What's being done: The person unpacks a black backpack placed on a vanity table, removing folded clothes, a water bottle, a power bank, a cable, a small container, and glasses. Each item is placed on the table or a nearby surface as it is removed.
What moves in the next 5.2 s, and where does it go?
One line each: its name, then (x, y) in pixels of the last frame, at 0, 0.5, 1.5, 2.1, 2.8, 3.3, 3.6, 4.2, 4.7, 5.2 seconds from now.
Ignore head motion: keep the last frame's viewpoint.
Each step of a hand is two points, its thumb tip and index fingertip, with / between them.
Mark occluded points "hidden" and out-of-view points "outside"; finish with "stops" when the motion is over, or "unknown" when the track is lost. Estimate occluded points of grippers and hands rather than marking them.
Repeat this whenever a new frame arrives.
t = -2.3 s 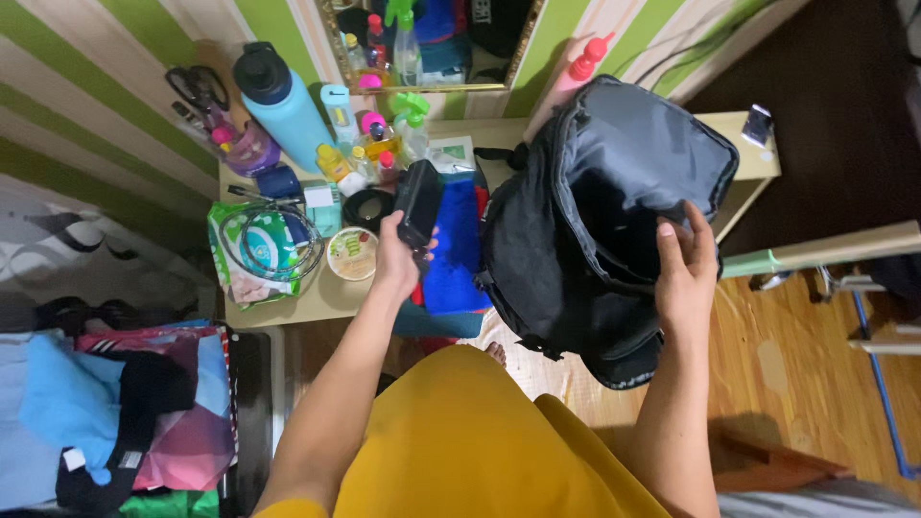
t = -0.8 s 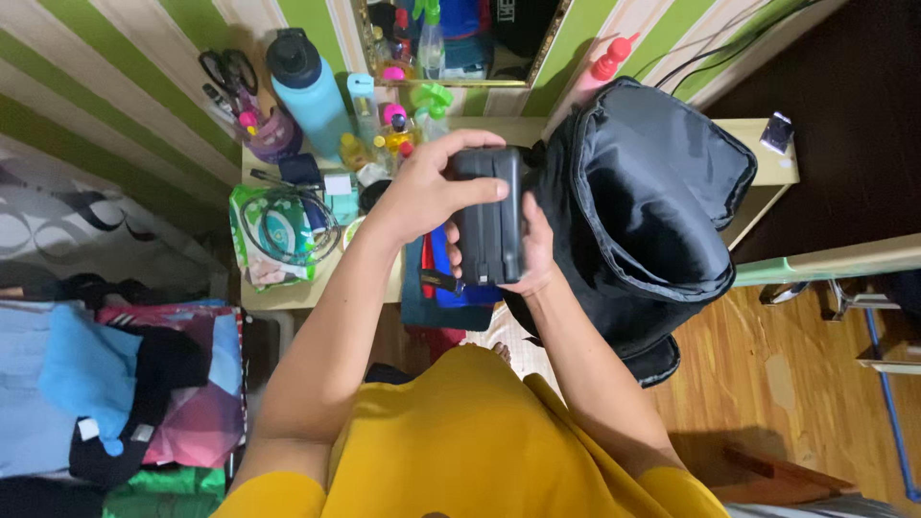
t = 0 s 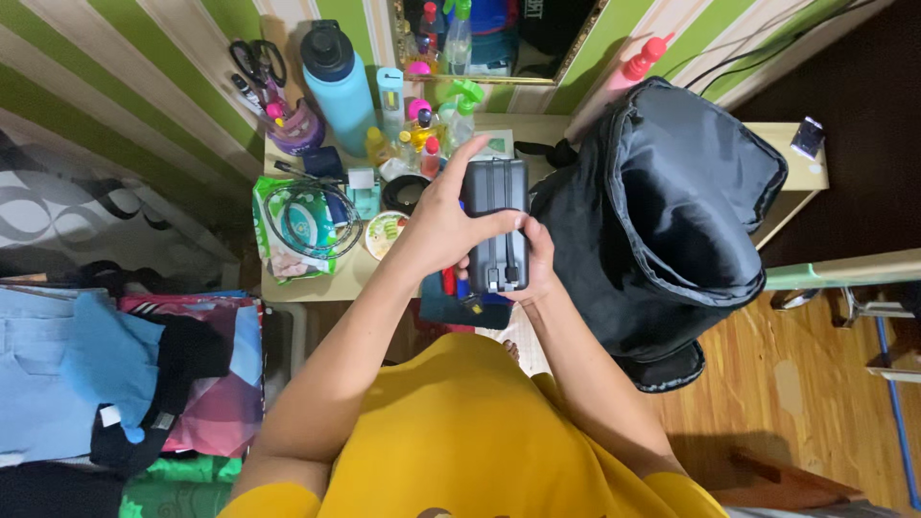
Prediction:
black power bank: (497, 224) (497, 206) (500, 210) (477, 206) stops
black backpack: (655, 233) (655, 233) (655, 233) (655, 233) (721, 245) (691, 247) (682, 241) (701, 243) (711, 262) (663, 251)
black leather wallet: hidden hidden hidden hidden hidden hidden hidden hidden (634, 193) (421, 238)
small round orange container: hidden hidden hidden hidden (688, 242) hidden hidden hidden hidden (420, 273)
left hand: (515, 221)/(486, 143) (499, 235)/(462, 177) (509, 251)/(476, 207) (483, 224)/(461, 208) (663, 309)/(676, 278) (689, 252)/(671, 250) (680, 268)/(666, 264) (690, 283)/(688, 272) (651, 193)/(640, 169) (419, 244)/(421, 232)
right hand: (534, 223)/(467, 220) (492, 230)/(476, 201) (537, 206)/(508, 197) (771, 237)/(783, 220) (781, 276)/(758, 235) (800, 278)/(793, 235) (806, 280)/(800, 231) (799, 277)/(793, 226) (755, 253)/(748, 225) (708, 240)/(714, 220)

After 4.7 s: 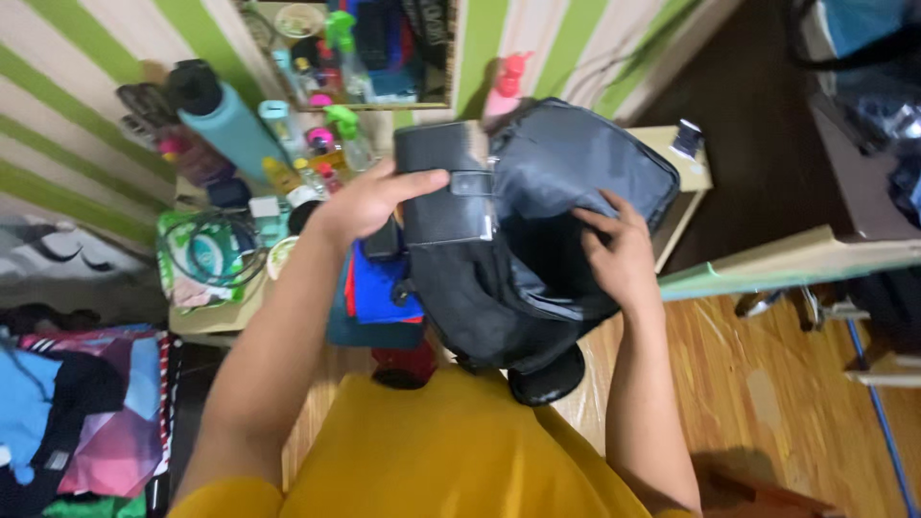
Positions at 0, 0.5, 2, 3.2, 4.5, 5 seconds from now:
black backpack: (535, 245) (497, 240) (488, 231) (546, 238) (536, 239) (510, 244)
black leather wallet: (445, 183) (298, 250) stops
small round orange container: hidden (298, 284) (265, 194) (314, 202) stops
pale green paper pad: hidden hidden hidden hidden (528, 310) (325, 238)
left hand: (439, 177)/(450, 161) (292, 255)/(304, 245) (257, 198)/(253, 185) (468, 336)/(457, 333) (505, 291)/(508, 287) (381, 258)/(385, 226)
right hand: (587, 235)/(577, 209) (549, 228)/(554, 209) (556, 223)/(556, 204) (623, 260)/(637, 239) (547, 297)/(557, 266) (556, 272)/(554, 252)

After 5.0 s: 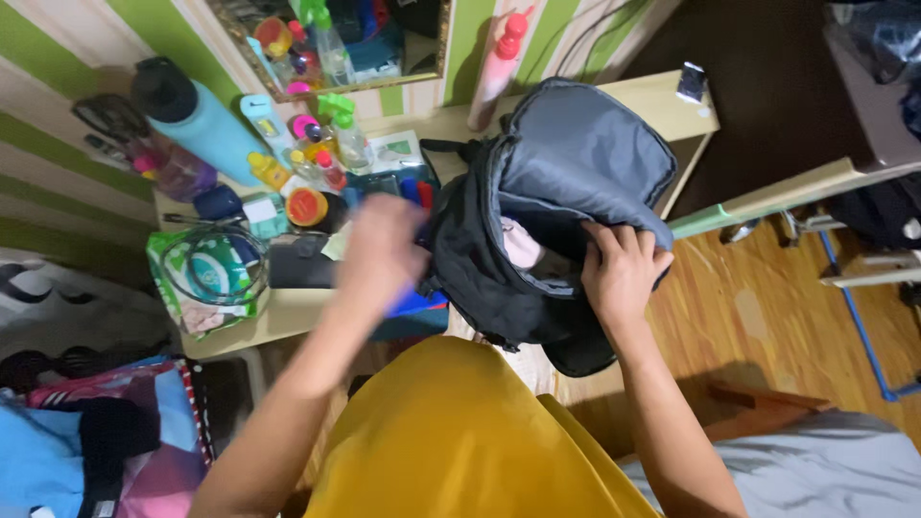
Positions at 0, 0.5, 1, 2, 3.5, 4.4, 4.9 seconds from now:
black backpack: (547, 223) (571, 196) (582, 195) (573, 208) (560, 195) stops
light pink T-shirt: (520, 243) (520, 243) (520, 243) (396, 155) (340, 295) (349, 272) (328, 247)
left hand: (413, 260)/(413, 225) (536, 149)/(550, 146) (511, 258)/(512, 250) (326, 115)/(352, 118) (259, 275)/(319, 251) (292, 268)/(357, 249) (262, 269)/(331, 246)
right hand: (593, 243)/(589, 222) (661, 190)/(649, 179) (581, 260)/(628, 201) (624, 197)/(626, 199) (399, 252)/(374, 248) (419, 260)/(413, 249) (370, 240)/(357, 229)

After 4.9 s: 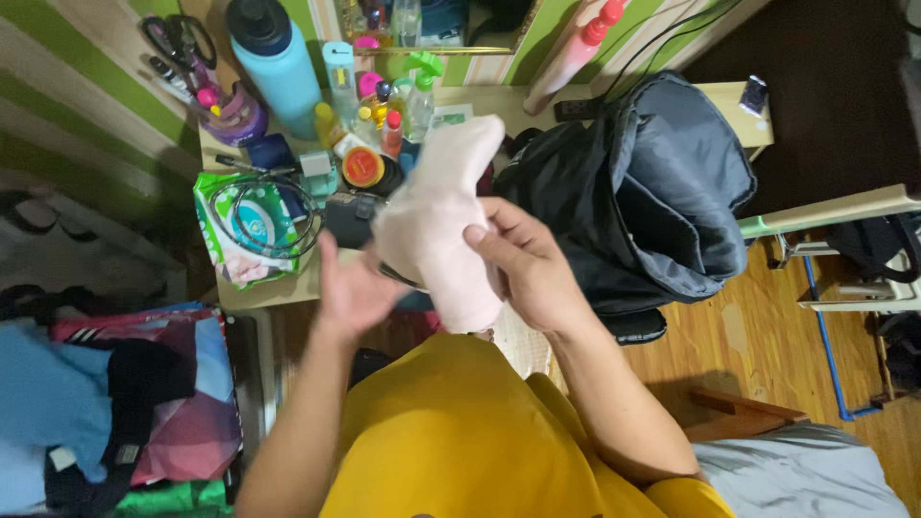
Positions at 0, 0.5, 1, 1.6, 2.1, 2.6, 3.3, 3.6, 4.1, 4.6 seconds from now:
black backpack: (633, 201) (633, 201) (633, 201) (633, 201) (633, 201) (633, 201) (660, 208) (656, 187) (638, 177) (637, 183)
light pink T-shirt: (443, 223) (411, 270) (391, 297) (383, 232) (397, 196) (400, 202) (383, 204) stops
beige T-shirt: hidden hidden hidden hidden hidden hidden hidden (690, 210) (626, 117) (511, 124)
left hand: (330, 232)/(401, 217) (400, 224)/(406, 163) (291, 320)/(337, 300) (315, 267)/(309, 230) (336, 207)/(313, 175) (404, 193)/(395, 162) (610, 255)/(615, 249) (659, 219)/(682, 206) (589, 147)/(592, 103) (461, 123)/(470, 95)
right hand: (482, 223)/(463, 208) (405, 288)/(372, 262) (399, 286)/(374, 273) (446, 238)/(443, 212) (455, 195)/(474, 162) (605, 254)/(612, 239) (730, 278)/(746, 252) (756, 228)/(751, 192) (711, 188)/(717, 169) (690, 196)/(689, 179)

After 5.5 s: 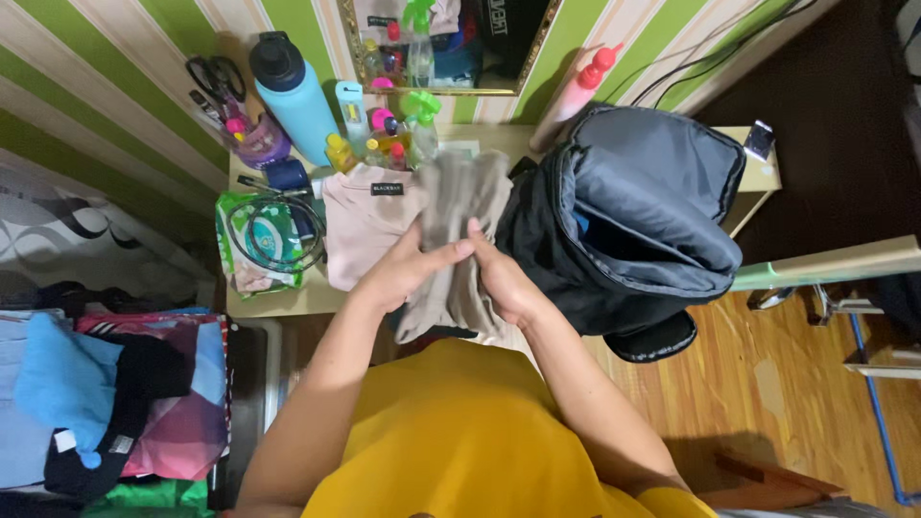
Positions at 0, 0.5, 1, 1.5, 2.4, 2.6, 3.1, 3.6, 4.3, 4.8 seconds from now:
beige T-shirt: (458, 245) (440, 244) (384, 185) (443, 283) (388, 303) (396, 239) (407, 228) (397, 220) stops
black and blue clothing bundle: hidden hidden hidden hidden hidden hidden hidden hidden (617, 255) (619, 228)
left hand: (457, 246)/(447, 208) (348, 235)/(373, 229) (386, 243)/(390, 220) (435, 245)/(443, 208) (318, 296)/(329, 275) (317, 249)/(319, 226) (342, 217)/(330, 198) (445, 206)/(448, 187) (603, 234)/(651, 203) (592, 217)/(593, 209)
right hand: (481, 221)/(462, 230) (540, 225)/(514, 218) (474, 216)/(475, 197) (444, 257)/(427, 243) (482, 282)/(460, 279) (477, 255)/(482, 233) (471, 248)/(483, 202) (563, 268)/(571, 251) (618, 343)/(621, 315) (713, 255)/(717, 225)

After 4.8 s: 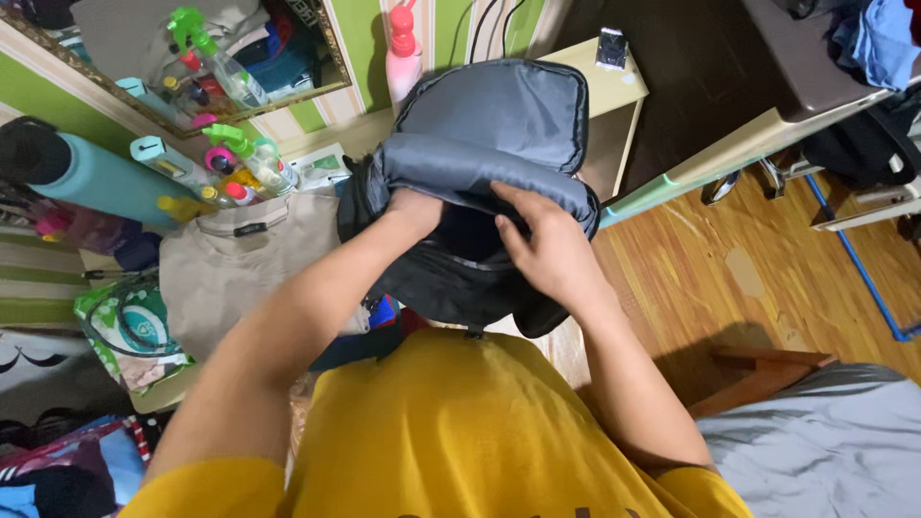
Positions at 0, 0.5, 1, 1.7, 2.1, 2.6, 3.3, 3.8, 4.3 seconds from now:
black and blue clothing bundle: (437, 213) (393, 187) (367, 154) (259, 266) (162, 292) (171, 340) (190, 157) (110, 306) (120, 322)
left hand: (447, 195)/(449, 185) (384, 198)/(385, 162) (290, 101)/(336, 77) (154, 293)/(107, 265) (133, 339)/(145, 308) (110, 348)/(99, 292) (64, 375)/(68, 353) (55, 307)/(66, 282) (66, 295)/(49, 257)
right hand: (502, 222)/(499, 187) (442, 221)/(441, 180) (435, 222)/(421, 154) (263, 243)/(250, 233) (164, 303)/(157, 281) (153, 360)/(160, 282) (198, 168)/(187, 109) (80, 267)/(74, 227) (122, 318)/(44, 184)

